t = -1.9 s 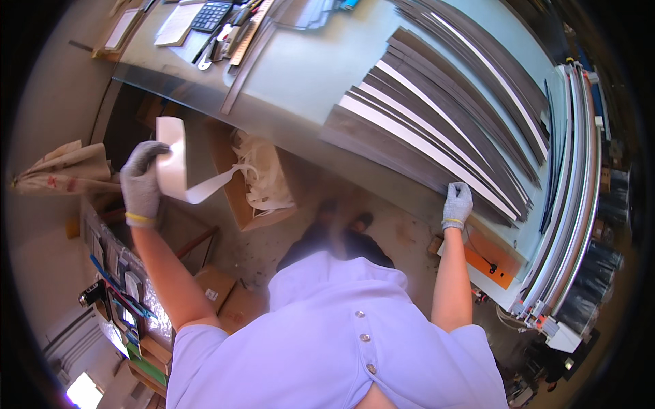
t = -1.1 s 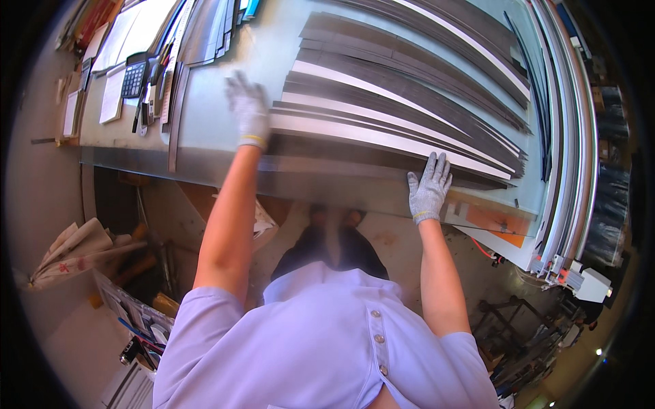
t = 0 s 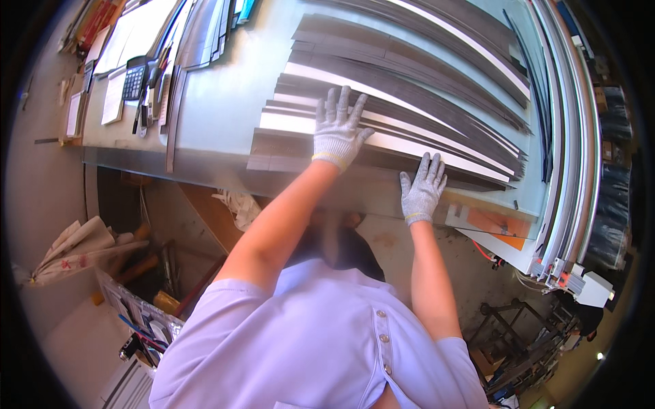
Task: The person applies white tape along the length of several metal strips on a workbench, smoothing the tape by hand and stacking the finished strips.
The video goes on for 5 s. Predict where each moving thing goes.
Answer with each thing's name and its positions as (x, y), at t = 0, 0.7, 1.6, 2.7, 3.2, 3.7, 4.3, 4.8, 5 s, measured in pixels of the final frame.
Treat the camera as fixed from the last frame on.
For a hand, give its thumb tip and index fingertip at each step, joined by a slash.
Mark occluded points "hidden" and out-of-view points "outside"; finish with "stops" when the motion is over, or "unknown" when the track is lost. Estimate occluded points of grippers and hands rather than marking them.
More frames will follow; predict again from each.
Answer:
dark tapered metal strip: (363, 167) (363, 167) (426, 145) hidden hidden hidden hidden hidden hidden
small cutter blade: (517, 203) (517, 203) hidden (510, 208) (511, 185) stops
left hand: (369, 131)/(360, 94) (256, 113)/(229, 100) (375, 139)/(386, 131) (484, 195)/(494, 187) (485, 195)/(497, 182) (487, 196)/(497, 183) stops
right hand: (402, 173)/(429, 153) (402, 173)/(428, 153) (508, 207)/(514, 204) (508, 218)/(509, 215) (503, 189)/(505, 184) stops

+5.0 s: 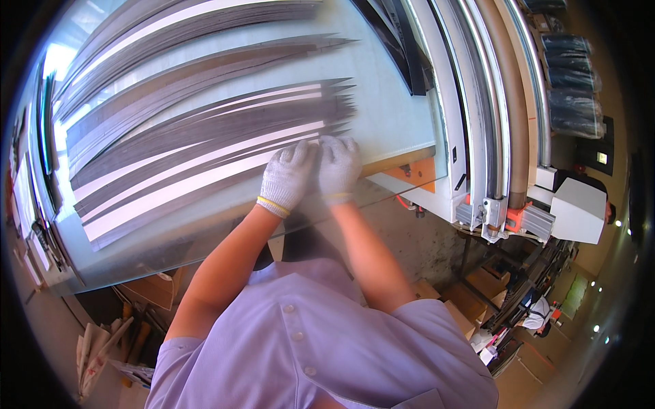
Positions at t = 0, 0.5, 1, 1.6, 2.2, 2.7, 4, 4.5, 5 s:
white tape backing strip: (192, 184) (192, 184) (192, 184) (192, 184) (192, 184) (192, 184) (193, 179) (187, 184) (158, 247)
small cutter blade: (318, 140) (321, 141) (320, 142) (355, 136) (362, 138) stops
left hand: (306, 166)/(313, 144) (305, 167)/(312, 145) (306, 167)/(313, 144) (304, 169)/(311, 147) (298, 174)/(306, 150) (295, 176)/(304, 149) (255, 189)/(246, 168) (204, 205)/(198, 184) (149, 220)/(142, 204)
right hand: (325, 146)/(324, 140) (328, 145)/(326, 139) (325, 147)/(324, 141) (348, 145)/(353, 132) (317, 147)/(317, 142) (313, 150)/(316, 147) (255, 161)/(261, 155) (231, 242)/(230, 239) (236, 329)/(232, 324)

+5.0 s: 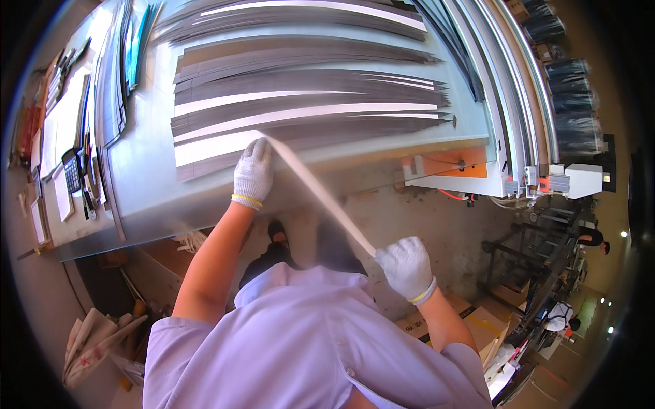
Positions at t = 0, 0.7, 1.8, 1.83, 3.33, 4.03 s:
white tape backing strip: (302, 172) (281, 149) (262, 229) (261, 232) (172, 270) hidden
left hand: (268, 161)/(268, 141) (281, 168)/(279, 149) (200, 186)/(196, 174) (200, 186)/(195, 173) (145, 288)/(138, 271) (206, 142)/(182, 124)
right hand: (383, 258)/(384, 248) (287, 146)/(289, 146) (291, 227)/(286, 217) (291, 217)/(287, 207) (304, 156)/(310, 137) (311, 176)/(317, 157)

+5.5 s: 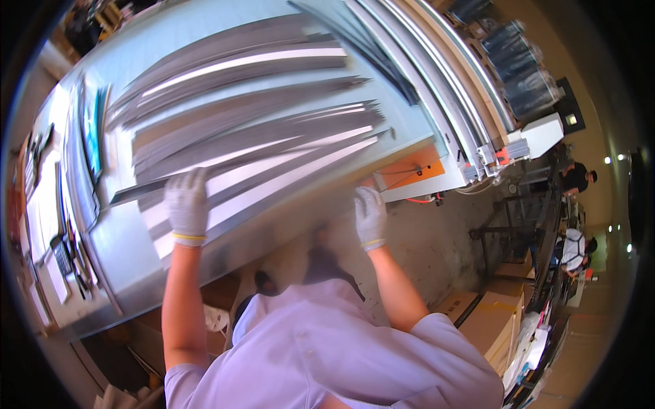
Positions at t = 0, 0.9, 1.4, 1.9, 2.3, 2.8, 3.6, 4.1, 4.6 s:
white tape backing strip: (268, 189) (285, 186) (278, 189) stops
small cutter blade: (392, 134) (386, 139) (383, 141) (378, 140) (377, 139) (377, 138) (378, 138) (377, 139) (384, 138)
left hand: (201, 183)/(205, 167) (360, 166)/(364, 150) (364, 163)/(364, 146) stops
right hand: (356, 200)/(358, 191) (412, 165)/(425, 160) (385, 148)/(384, 146) (375, 144)/(374, 141) (376, 145)/(375, 142) (376, 145)/(375, 142) (376, 144)/(374, 142) (375, 143)/(374, 141) (381, 145)/(381, 141)

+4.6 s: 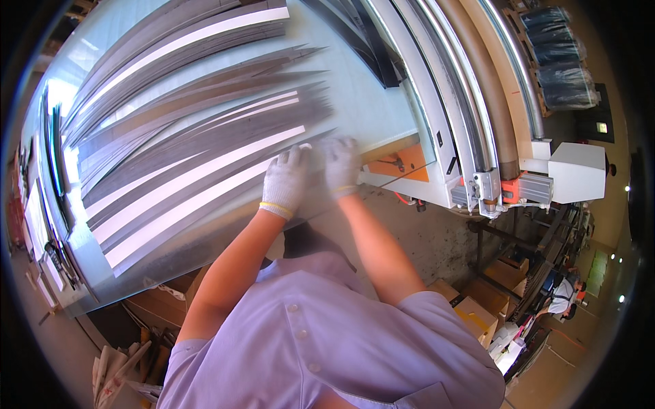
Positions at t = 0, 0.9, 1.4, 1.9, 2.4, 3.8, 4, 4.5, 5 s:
white tape backing strip: (201, 200) (201, 200) (201, 200) (201, 200) (201, 200) (190, 212) (222, 189) (207, 204) (186, 282)
small cutter blade: (327, 142) (347, 142) stops
left hand: (303, 171)/(305, 148) (300, 175)/(300, 152) (299, 177)/(300, 155) (294, 178)/(294, 154) (290, 178)/(288, 155) (187, 227)/(183, 210) (195, 229)/(190, 212) (196, 237)/(192, 219) (156, 254)/(149, 243)
right hand: (327, 147)/(326, 142) (313, 161)/(315, 155) (308, 157)/(307, 152) (304, 160)/(303, 157) (302, 165)/(300, 163) (290, 330)/(292, 324) (263, 288)/(271, 278) (196, 219)/(197, 217) (175, 312)/(177, 313)

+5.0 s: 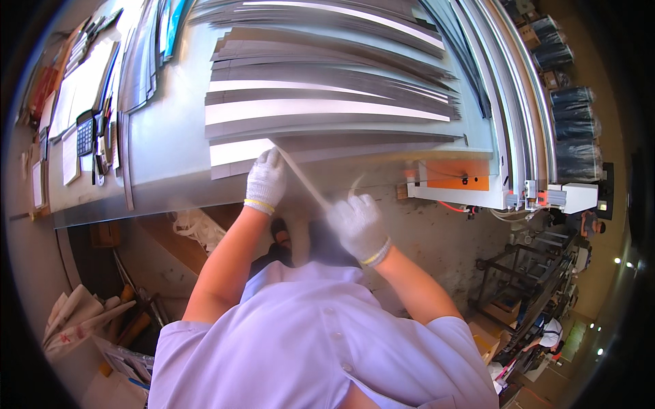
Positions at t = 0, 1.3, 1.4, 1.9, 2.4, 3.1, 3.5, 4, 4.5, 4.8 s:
white tape backing strip: (322, 202) (267, 194) (267, 199) (261, 197) (272, 199) (250, 186) (260, 178) (232, 186) (195, 231) (124, 265)
left hand: (279, 168)/(280, 153) (236, 176)/(231, 159) (233, 175)/(228, 160) (228, 169)/(220, 152) (225, 171)/(217, 155) (218, 174)/(217, 169) (217, 160)/(217, 148) (211, 163)/(212, 159) (146, 241)/(143, 234) (80, 301)/(75, 295)
right hand: (334, 218)/(337, 219) (234, 157)/(232, 153) (236, 160)/(232, 158) (225, 147)/(229, 146) (225, 156)/(224, 150) (267, 155)/(273, 144) (268, 153)/(275, 140) (265, 154)/(273, 142) (269, 153)/(277, 140) (271, 150)/(277, 137)

